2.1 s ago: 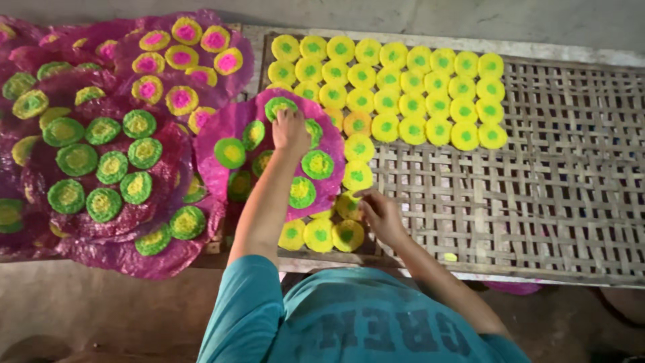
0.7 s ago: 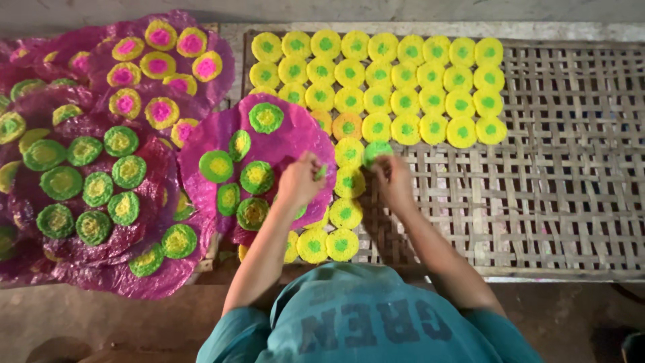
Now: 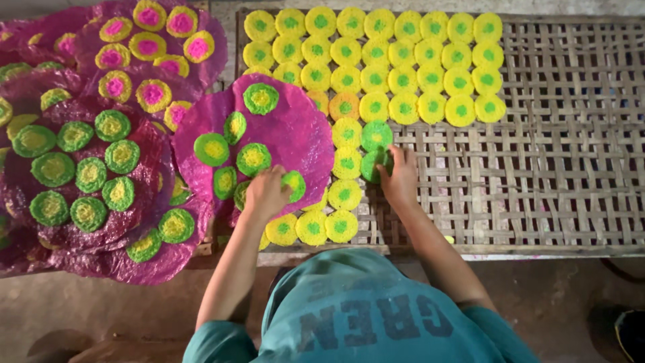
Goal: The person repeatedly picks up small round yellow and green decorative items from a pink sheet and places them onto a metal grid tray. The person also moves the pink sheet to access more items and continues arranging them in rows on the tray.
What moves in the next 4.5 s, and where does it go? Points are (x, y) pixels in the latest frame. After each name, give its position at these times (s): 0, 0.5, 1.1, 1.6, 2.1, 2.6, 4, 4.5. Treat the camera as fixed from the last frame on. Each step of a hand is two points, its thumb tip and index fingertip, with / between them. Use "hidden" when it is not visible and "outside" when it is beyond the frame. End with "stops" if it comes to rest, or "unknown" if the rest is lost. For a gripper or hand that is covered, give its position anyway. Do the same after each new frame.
green disc with yellow center: (292, 186) (370, 196) (372, 187) (360, 193) stops
green disc with yellow center: (254, 159) (256, 153) (261, 154) (376, 221) (370, 214) stops
green disc with yellow center: (261, 98) (261, 98) (261, 98) (261, 98) (258, 91) (349, 142) (393, 134) (393, 134)
green disc with yellow center: (235, 127) (235, 127) (235, 127) (235, 127) (235, 127) (235, 127) (392, 165) (392, 163)
green disc with yellow center: (212, 149) (212, 149) (212, 149) (212, 149) (212, 149) (212, 149) (208, 153) (275, 152)
green disc with yellow center: (245, 196) (245, 196) (245, 196) (245, 196) (245, 196) (245, 196) (245, 196) (279, 202)
left hand: (290, 189)/(285, 173) (255, 148)/(237, 129) (267, 155)/(259, 150) (320, 181)/(316, 170) (258, 102)/(240, 95) (332, 156)/(326, 135) (209, 157)/(194, 140) (278, 163)/(269, 158)
right hand: (379, 167)/(387, 151) (377, 194)/(377, 180) (378, 182)/(383, 169) (377, 221)/(377, 202) (376, 208)/(387, 189) (370, 143)/(363, 139) (398, 167)/(404, 152) (362, 176)/(354, 172)

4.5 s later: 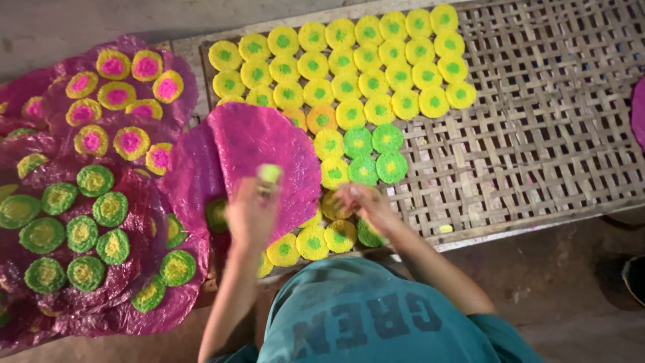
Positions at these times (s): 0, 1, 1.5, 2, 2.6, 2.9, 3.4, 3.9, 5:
magenta round plastic sheet: (242, 176) (242, 176) (238, 171) (241, 179) (217, 194) (218, 192) (229, 199) (292, 185) outside
green disc with yellow center: (268, 178) (378, 206) stops
green disc with yellow center: (280, 227) (326, 231) (392, 219) (395, 222) (383, 235) stops
green disc with yellow center: (217, 214) (217, 214) (217, 214) (217, 214) (217, 214) (250, 208) (403, 141) (396, 158) (396, 158)
left hand: (273, 190)/(264, 186) (309, 240)/(306, 219) (216, 222)/(201, 206) (209, 219)/(195, 204) (196, 224)/(190, 225) (213, 222)/(213, 222) (173, 232)/(155, 224) (320, 195)/(307, 161) (253, 196)/(235, 175)
right hand: (357, 188)/(349, 185) (353, 223)/(338, 224) (398, 222)/(405, 212) (387, 217)/(393, 197) (257, 229)/(250, 215) (245, 204)/(240, 203) (407, 141)/(413, 133) (358, 156)/(349, 145) outside

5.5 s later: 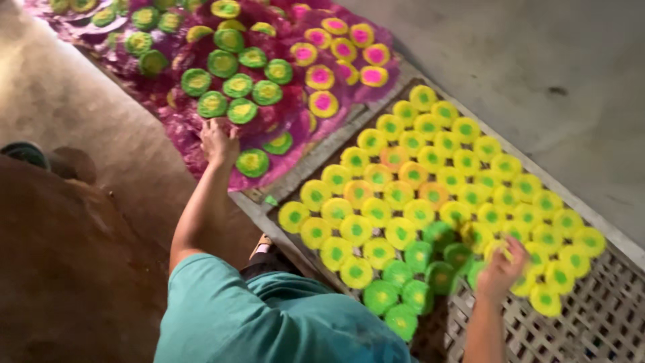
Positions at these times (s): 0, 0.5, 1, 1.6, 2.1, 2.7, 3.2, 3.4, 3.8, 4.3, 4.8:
dark red round plastic sheet: (234, 83) (253, 107) (250, 104) (244, 96) (278, 100) (417, 155) stops
green disc with yellow center: (278, 71) (278, 71) (278, 71) (278, 71) (278, 71) (278, 71) (460, 232) (485, 258) (524, 257) (537, 254) (537, 254)
green disc with yellow center: (266, 93) (266, 93) (266, 93) (266, 93) (266, 93) (266, 93) (266, 93) (316, 130) (398, 190) (460, 282) (494, 278)
green disc with yellow center: (238, 86) (238, 86) (238, 86) (238, 86) (238, 86) (238, 86) (238, 86) (238, 86) (238, 86) (238, 86) (393, 154)
left hand: (234, 132)/(222, 123) (209, 112)/(194, 107) (205, 114)/(200, 105) (204, 107)/(203, 108) (242, 80)/(241, 76) (413, 168)/(415, 159) (452, 239)/(453, 221) (416, 190)/(420, 168) (398, 190)/(401, 181) (409, 189)/(410, 165) (394, 156)/(393, 137)
right hand: (504, 243)/(511, 235) (314, 123)/(322, 115) (315, 118)/(324, 115) (307, 107)/(317, 110) (356, 115)/(362, 115) (434, 259)/(435, 257) (477, 251)/(456, 240) (473, 261)/(478, 255) (491, 264)/(507, 260) (448, 284)/(453, 275) (479, 283)/(499, 278)

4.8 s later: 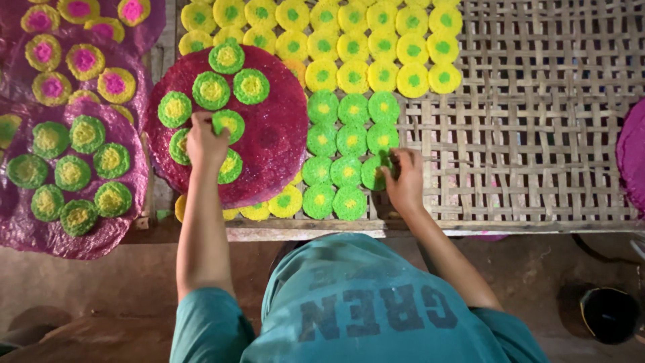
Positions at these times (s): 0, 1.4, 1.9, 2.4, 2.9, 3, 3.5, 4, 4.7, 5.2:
green disc with yellow center: (228, 125) (372, 201) stops
green disc with yellow center: (228, 165) (402, 134) (400, 108) stops
green disc with yellow center: (251, 87) (251, 87) (252, 93) (416, 120) (433, 114) (434, 117) (429, 107) stops
green disc with yellow center: (227, 57) (227, 57) (227, 57) (214, 70) (225, 71) (233, 70) (395, 132) (400, 143) (394, 139) (394, 139)
green disc with yellow center: (211, 91) (211, 91) (211, 91) (211, 91) (211, 91) (211, 91) (211, 91) (217, 95) (423, 140) (426, 137)
green disc with yellow center: (174, 109) (174, 109) (174, 109) (174, 109) (174, 109) (174, 109) (174, 109) (174, 109) (171, 109) (279, 115)
left hand: (228, 129)/(209, 113) (278, 105)/(262, 87) (258, 101)/(249, 96) (255, 79)/(232, 69) (229, 74)/(205, 66) (235, 65)/(223, 60) (268, 101)/(255, 87) (217, 96)/(206, 86) (174, 108)/(147, 100) (287, 126)/(276, 109)
right hand: (383, 167)/(392, 151) (398, 135)/(402, 124) (400, 115)/(413, 97) (421, 120)/(428, 104) (435, 120)/(449, 102) (426, 119)/(441, 102) (402, 138)/(403, 127) (404, 145)/(415, 129) (422, 140)/(430, 128) (380, 153)/(364, 154)

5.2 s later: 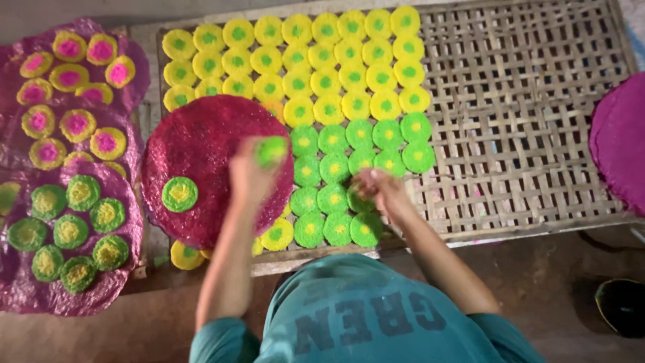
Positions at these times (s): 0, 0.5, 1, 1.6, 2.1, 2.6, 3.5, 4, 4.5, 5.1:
dark red round plastic sheet: (217, 171) (217, 171) (217, 171) (209, 163) (260, 196) (628, 146) (638, 165) stops
green disc with yellow center: (270, 151) (376, 189) (378, 185) (396, 193) stops
green disc with yellow center: (179, 194) (179, 194) (170, 185) (389, 200) (387, 225) stops
yellow disc with green center: hidden hidden hidden hidden hidden (267, 189) (254, 168) (382, 173) (400, 180) (411, 195)
yellow disc with green center: hidden hidden hidden hidden hidden (227, 207) (227, 207) (227, 207) (217, 193) (375, 225)
left hand: (280, 157)/(267, 143) (228, 171)/(203, 161) (179, 178)/(156, 176) (296, 192)/(276, 164) (303, 202)/(304, 193) (376, 204)/(376, 188) (249, 166)/(229, 164) (371, 185)/(358, 170) (222, 189)/(202, 178) (374, 231)/(365, 214)
right hand: (373, 172)/(358, 174) (381, 189)/(384, 176) (374, 187)/(380, 172) (393, 196)/(398, 183) (376, 196)/(376, 181) (629, 144)/(617, 137) (587, 167)/(605, 153) (384, 171)/(375, 167) (396, 180)/(402, 162) (391, 212)/(376, 211)

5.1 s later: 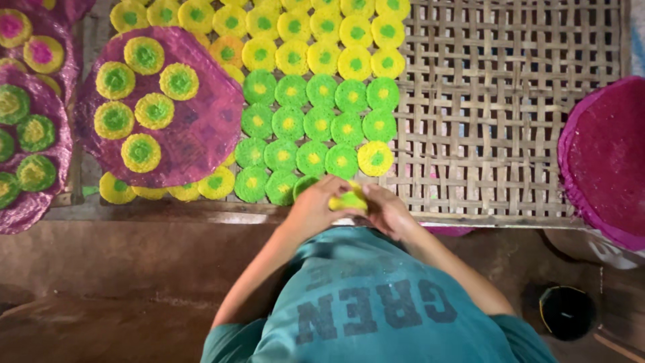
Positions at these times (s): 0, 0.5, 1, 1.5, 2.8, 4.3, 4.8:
translucent purple plastic sheet: (161, 107) (161, 107) (185, 111) (291, 116) (444, 145) stops
yellow disc with green center: (348, 199) (372, 187) (390, 193) (372, 206) hidden hidden hidden
yellow disc with green center: (144, 54) (144, 54) (144, 54) hidden (427, 86) (544, 3) (544, 3)
yellow disc with green center: (178, 82) (178, 82) (178, 82) (178, 82) (178, 82) (575, 37) (572, 0)
yellow disc with green center: (115, 80) (115, 80) (115, 80) hidden (488, 22) outside outside
left hand: (346, 206)/(340, 187) (279, 146)/(267, 131) (254, 124)/(246, 114) (331, 126)/(339, 115) (414, 83)/(405, 80) (551, 62)/(547, 50) (420, 105)/(408, 90)
right hand: (367, 189)/(353, 187) (376, 187)/(381, 169) (402, 189)/(410, 173) (455, 156)/(460, 143) (478, 23)/(485, 11) (524, 47)/(507, 52) (541, 12)/outside

